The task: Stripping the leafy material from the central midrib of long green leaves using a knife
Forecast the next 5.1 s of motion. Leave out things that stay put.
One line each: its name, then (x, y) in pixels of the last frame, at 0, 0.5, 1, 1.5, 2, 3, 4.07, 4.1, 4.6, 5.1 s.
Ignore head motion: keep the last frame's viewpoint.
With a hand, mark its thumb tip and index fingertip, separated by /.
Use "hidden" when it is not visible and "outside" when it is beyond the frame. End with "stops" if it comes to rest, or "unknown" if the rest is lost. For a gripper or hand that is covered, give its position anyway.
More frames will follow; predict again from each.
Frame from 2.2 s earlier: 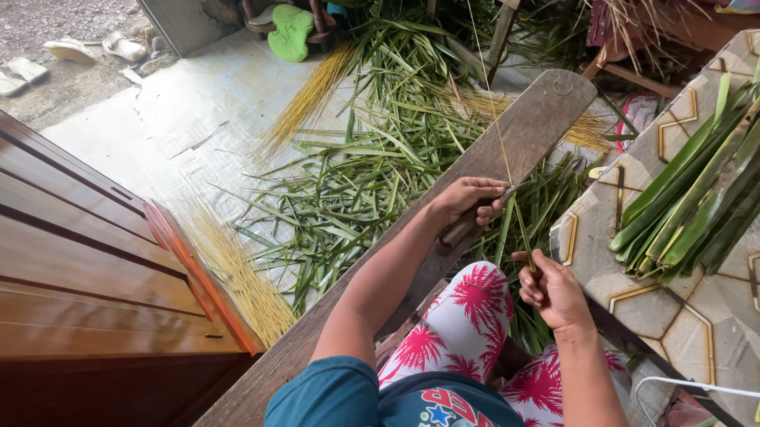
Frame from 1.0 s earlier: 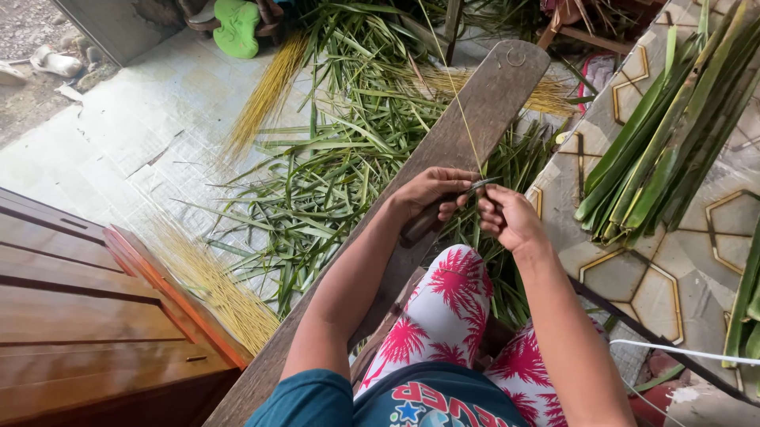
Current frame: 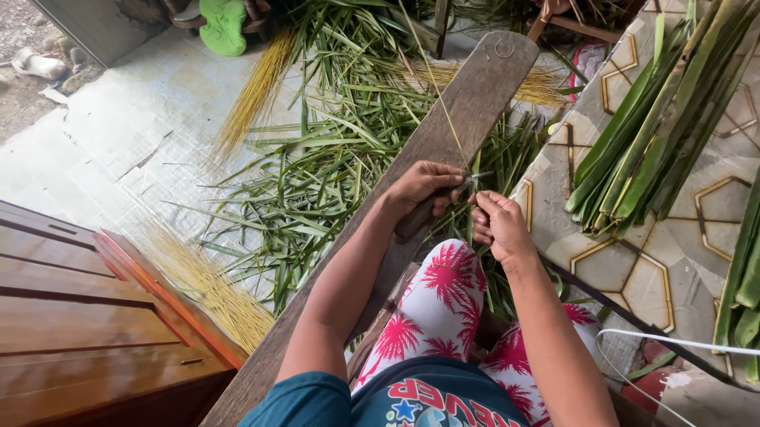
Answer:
wooden-handled knife: (437, 204) (428, 194) (431, 198) (425, 198) (427, 197) (424, 196) (427, 198) (428, 197) (423, 196) (427, 203)
thin yellow leaf midrib: (439, 97) (440, 112) (443, 93) (441, 106) (459, 98) (447, 115) (452, 107) (454, 109) (451, 139) (450, 109)
left hand: (457, 180)/(463, 173) (445, 162)/(451, 156) (452, 172)/(458, 165) (449, 166)/(454, 161) (451, 170)/(459, 159) (445, 162)/(451, 156) (451, 169)/(460, 162) (451, 168)/(460, 162) (444, 162)/(452, 155) (452, 175)/(462, 168)
right hand: (481, 192)/(471, 200) (484, 235)/(475, 243) (473, 175)/(460, 183) (478, 212)/(466, 222) (480, 196)/(467, 201) (482, 245)/(474, 251) (478, 197)/(477, 201) (479, 201)/(477, 205) (496, 269)/(496, 275) (487, 208)/(476, 214)

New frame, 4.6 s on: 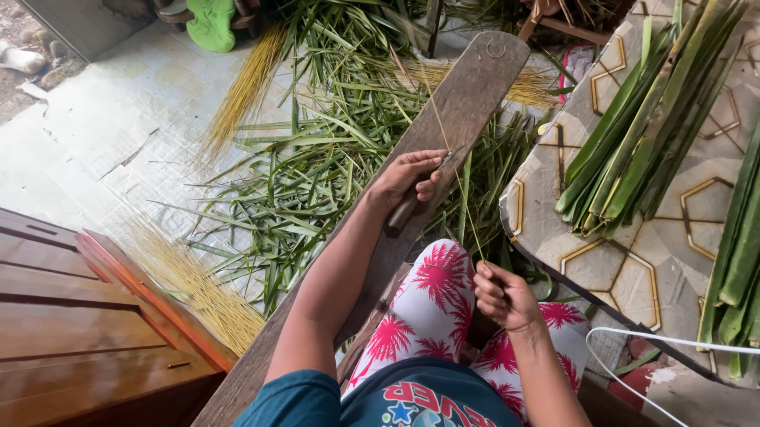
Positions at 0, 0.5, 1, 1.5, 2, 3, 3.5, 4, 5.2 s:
wooden-handled knife: (417, 193) (421, 200) (426, 199) (421, 199) (418, 190) (429, 196) (425, 205) (436, 208) (445, 194)
thin yellow leaf midrib: (444, 136) (443, 106) (441, 95) (442, 110) (495, 123) (469, 88) (528, 100) (577, 125) (546, 182)
left hand: (437, 159)/(445, 152) (445, 172)/(455, 165) (449, 172)/(455, 166) (444, 166)/(450, 159) (427, 148)/(434, 149) (456, 180)/(450, 180) (453, 183)/(456, 188) (465, 196)/(463, 200) (495, 171)/(497, 165)
right hand: (489, 265)/(490, 271) (480, 204)/(470, 211) (472, 189)/(459, 198) (479, 228)/(465, 236) (497, 248)/(486, 250) (456, 197)/(443, 196) unknown

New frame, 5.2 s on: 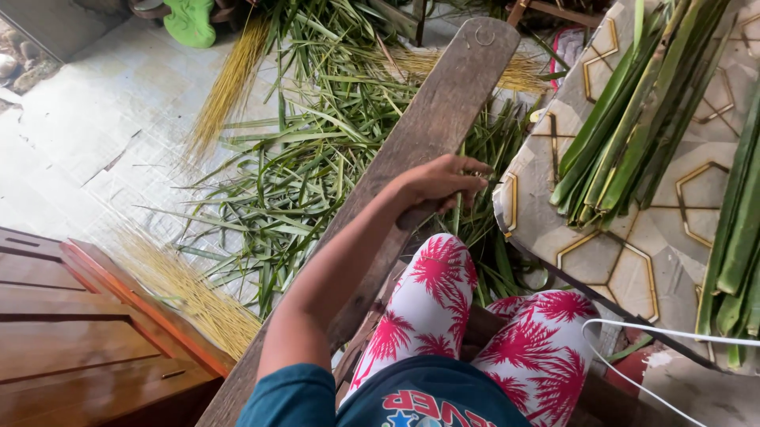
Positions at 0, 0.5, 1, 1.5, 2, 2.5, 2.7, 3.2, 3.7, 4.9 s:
wooden-handled knife: (433, 205) (440, 101) (429, 162) (446, 239) (436, 241) (444, 250) (440, 243) (441, 220) (434, 218) (428, 210)
thin yellow leaf midrib: (534, 192) (527, 247) (520, 297) (516, 274) (485, 272) (498, 276) (503, 276) (495, 276) (488, 274) (490, 296)
left hand: (482, 182)/(485, 174) (473, 136)/(488, 122) (468, 121)/(472, 134) (469, 219)/(490, 209) (461, 224)/(469, 226) (468, 234)/(476, 234) (464, 223)/(471, 219) (464, 202)/(470, 196) (460, 198)/(465, 194) (450, 187)/(453, 180)

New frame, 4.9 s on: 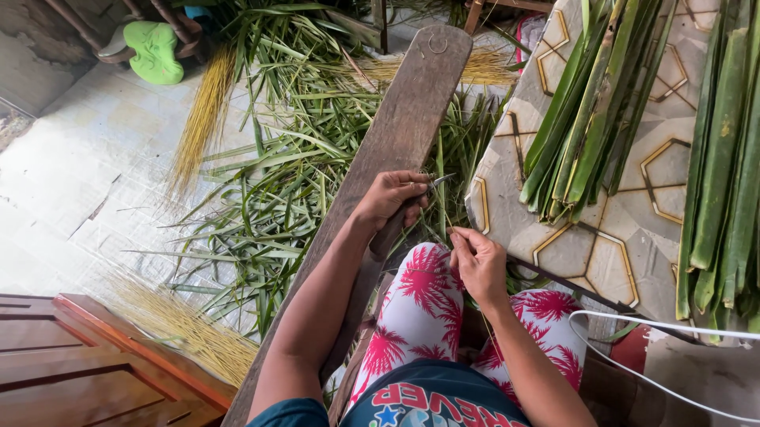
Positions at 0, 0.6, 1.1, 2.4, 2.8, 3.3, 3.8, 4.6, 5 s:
thin yellow leaf midrib: (475, 291) (479, 282) (476, 279) (475, 280) (478, 280) (476, 270) (473, 280) (476, 271) (481, 265)
left hand: (422, 187)/(425, 180) (423, 187)/(422, 148) (422, 185)/(422, 146) (415, 190)/(424, 166) (412, 181)/(420, 158) (423, 193)/(434, 174) (420, 187)/(429, 179) (421, 191)/(430, 182) (429, 198)/(438, 190)
right hand: (455, 235)/(448, 231) (458, 207)/(446, 203) (449, 208)/(440, 205) (449, 211)/(439, 210) (459, 203)/(449, 200) (450, 206)/(443, 201) (449, 219)/(440, 214) (457, 216)/(448, 211) (453, 212)/(447, 206)

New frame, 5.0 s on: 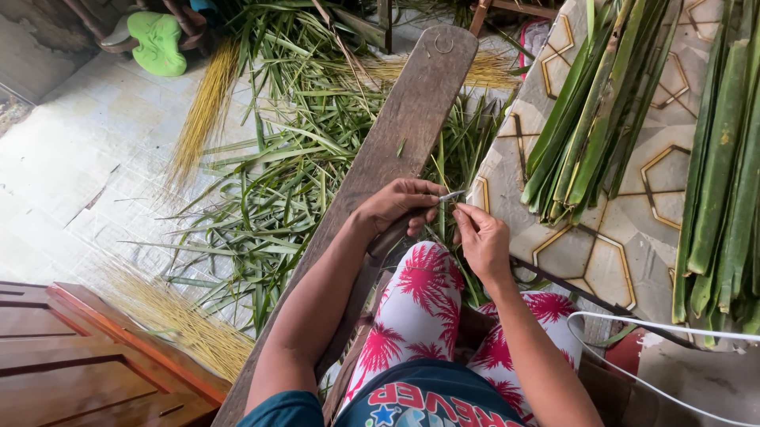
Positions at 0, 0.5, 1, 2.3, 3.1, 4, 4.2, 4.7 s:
wooden-handled knife: (410, 219) (384, 204) (413, 221) (402, 211) (427, 205) (176, 191) (139, 260) (167, 348)
thin yellow leaf midrib: (484, 267) (479, 297) (486, 267) (478, 267) (452, 235) (169, 147) (153, 204) (149, 300)
left hand: (434, 199)/(443, 192) (404, 169)/(411, 160) (437, 201)/(449, 191) (421, 187)/(427, 167) (447, 211)/(457, 198) (196, 193)/(185, 195) (153, 258)/(148, 267) (124, 276)/(133, 281)
right hand: (458, 213)/(452, 208) (451, 239)/(442, 233) (463, 215)/(462, 206) (453, 230)/(451, 221) (449, 222)/(443, 221) (470, 281)/(464, 282) (479, 289)/(472, 290) (480, 290)/(472, 287)

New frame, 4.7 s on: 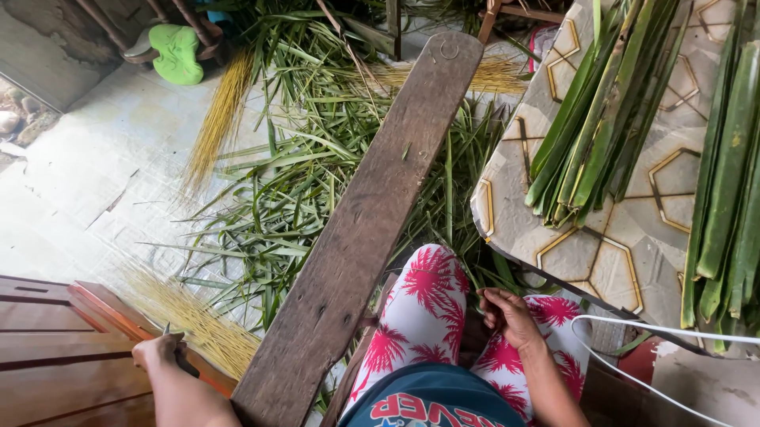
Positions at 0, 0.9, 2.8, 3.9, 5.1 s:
wooden-handled knife: (176, 350) (174, 346) (438, 214) stops
long green leaf: (729, 159) (729, 159) (729, 159) (749, 165) (644, 136)
left hand: (135, 279)/(143, 283) (151, 327)/(155, 334) (462, 189)/(456, 201) stops
right hand: (488, 293)/(479, 291) (488, 296)/(481, 301) outside outside (648, 211)/(642, 203)

